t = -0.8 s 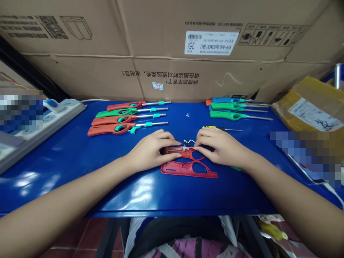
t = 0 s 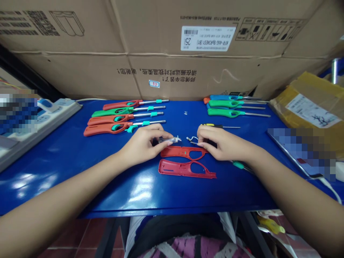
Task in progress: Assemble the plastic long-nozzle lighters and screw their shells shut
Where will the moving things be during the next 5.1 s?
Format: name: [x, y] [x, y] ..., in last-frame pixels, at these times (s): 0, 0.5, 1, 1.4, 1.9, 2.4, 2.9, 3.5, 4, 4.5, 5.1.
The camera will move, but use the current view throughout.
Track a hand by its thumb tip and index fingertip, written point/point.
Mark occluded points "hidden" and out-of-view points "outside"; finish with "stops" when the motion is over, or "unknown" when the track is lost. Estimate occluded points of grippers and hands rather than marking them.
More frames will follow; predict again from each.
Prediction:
crimson lighter shell half: [185, 169] [185, 169] [185, 169] [185, 169] [185, 169] [185, 169] [185, 169] [185, 169] [185, 169] [184, 169] [180, 160]
orange-red lighter shell half: [183, 153] [183, 153] [184, 147] [182, 144] [181, 141] [179, 142] [183, 132] stops
clear fuel tank with valve: [170, 140] [169, 137] [171, 137] [171, 137] [168, 134] [166, 135] [172, 143] [170, 145] [171, 146] [175, 146] [175, 146]
metal nozzle with wired igniter: [203, 145] [207, 145] [211, 139] [209, 149] [209, 153] [209, 153] [209, 153] [205, 156] [207, 147] [215, 151] [212, 145]
left hand: [173, 143]/[177, 139] [170, 141]/[175, 136] [174, 151]/[175, 145] [173, 145]/[174, 139] [166, 139]/[170, 134] [166, 137]/[168, 133] [174, 144]/[178, 142] [173, 149]/[178, 145] [174, 150]/[176, 145] [174, 176]/[175, 165] [171, 166]/[171, 157]
right hand: [199, 144]/[202, 148] [200, 145]/[199, 142] [209, 140]/[209, 142] [207, 150]/[208, 153] [201, 144]/[197, 142] [196, 146]/[197, 146] [199, 138]/[196, 137] [199, 159]/[205, 157] [200, 147]/[204, 147] [208, 141]/[210, 143] [207, 148]/[209, 147]

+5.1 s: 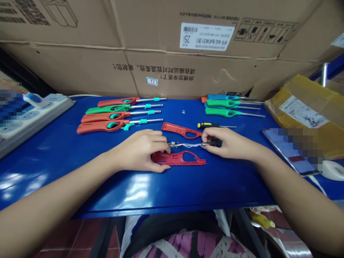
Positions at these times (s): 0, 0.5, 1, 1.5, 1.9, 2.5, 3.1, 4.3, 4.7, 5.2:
metal nozzle with wired igniter: [210, 144] [206, 145] [206, 142] [204, 144] [206, 151] [211, 165] [211, 163] [211, 159] stops
turquoise plastic trigger: [126, 127] [126, 127] [126, 127] [126, 127] [126, 127] [126, 127] [126, 127] [126, 127] [137, 129] [149, 132]
left hand: [168, 165]/[169, 156] [176, 157]/[171, 147] [177, 149]/[178, 141] [178, 145]/[179, 139] [177, 151]/[181, 146] [177, 162]/[184, 157] [176, 164]/[181, 158] [175, 165]/[182, 157] [156, 136]/[155, 134] [144, 135]/[153, 133]
right hand: [204, 147]/[207, 146] [202, 149]/[204, 147] [200, 148]/[200, 144] [199, 148]/[194, 146] [203, 155]/[197, 152] [206, 138]/[204, 137] [223, 172]/[224, 164] [211, 134]/[205, 126] stops

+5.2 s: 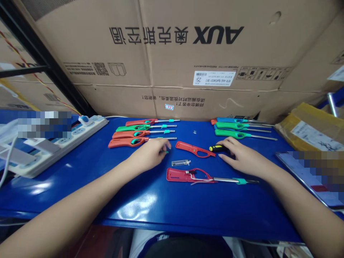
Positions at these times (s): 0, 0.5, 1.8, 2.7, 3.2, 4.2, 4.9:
turquoise plastic trigger: [165, 148] [192, 169] [198, 166] [211, 173] [213, 176] [215, 185] [218, 192]
left hand: [162, 151]/[169, 149] [193, 170]/[202, 166] [194, 169]/[192, 170] [188, 180]/[191, 173] [189, 179]/[190, 174] [190, 179]/[190, 173] [190, 175]/[189, 174]
right hand: [220, 154]/[216, 147] [204, 175]/[203, 170] [206, 170]/[206, 172] [221, 175]/[224, 179] [221, 177]/[225, 180] [222, 183]/[224, 188] [225, 189]/[227, 194]

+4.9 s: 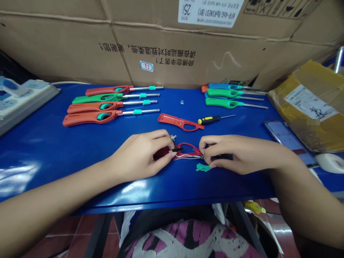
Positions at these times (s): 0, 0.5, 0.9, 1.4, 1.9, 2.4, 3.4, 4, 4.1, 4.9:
metal nozzle with wired igniter: [207, 156] [207, 161] [207, 161] [207, 160] [209, 155] [209, 154] [193, 157] [193, 156] [193, 157] [198, 157]
turquoise plastic trigger: [203, 168] [195, 145] [187, 148] [187, 148] [188, 144] [189, 142] [182, 150] [181, 149] [181, 149] [186, 150]
left hand: [173, 153]/[172, 152] [172, 156]/[170, 156] [172, 156]/[170, 158] [173, 153]/[172, 154] [174, 146]/[174, 145] [174, 145]/[174, 146] [173, 150]/[171, 151] [169, 152]/[168, 150] [167, 152]/[167, 149] [174, 159]/[178, 150]
right hand: [211, 164]/[213, 169] [204, 152]/[208, 153] [200, 154]/[199, 154] [196, 150]/[194, 151] [199, 149]/[196, 151] [199, 145]/[196, 149] [191, 153]/[190, 156] [190, 152]/[189, 156] [191, 153]/[189, 156] [197, 154]/[194, 156]

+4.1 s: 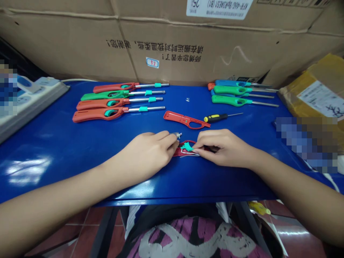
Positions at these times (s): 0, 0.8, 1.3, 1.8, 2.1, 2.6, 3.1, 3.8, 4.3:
metal nozzle with wired igniter: [199, 155] [204, 156] [204, 155] [205, 154] [216, 155] [215, 147] [215, 145] [211, 147] [207, 147]
left hand: [173, 150]/[173, 146] [180, 156]/[184, 148] [181, 156]/[183, 149] [178, 157]/[190, 146] [177, 155]/[190, 146] [176, 154]/[188, 146] stops
right hand: [197, 151]/[195, 154] [203, 152]/[199, 154] [202, 150]/[200, 153] [201, 149]/[197, 153] [217, 158]/[223, 154] [218, 148]/[215, 152] [216, 146]/[209, 150] [215, 145]/[212, 150] [198, 150]/[196, 149]

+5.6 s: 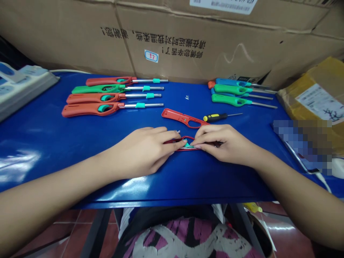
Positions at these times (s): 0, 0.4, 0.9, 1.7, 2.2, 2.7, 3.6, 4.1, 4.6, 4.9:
crimson lighter shell half: [178, 145] [180, 145] [179, 145] [182, 136] stops
clear fuel tank with valve: [177, 133] [177, 133] [175, 132] [168, 134] [173, 133] [177, 139] [179, 143] stops
metal nozzle with wired igniter: [207, 145] [208, 145] [206, 146] [210, 147] [210, 143] [222, 141] [220, 140] stops
left hand: [172, 151]/[186, 144] [173, 150]/[181, 147] [174, 148]/[184, 141] [173, 137]/[170, 132] [177, 137]/[172, 135] [180, 143]/[180, 141] [181, 147]/[188, 143] stops
right hand: [197, 147]/[192, 150] [198, 147]/[193, 151] [199, 148]/[197, 150] [201, 148]/[202, 147] [200, 146]/[202, 147] [195, 148]/[192, 147] stops

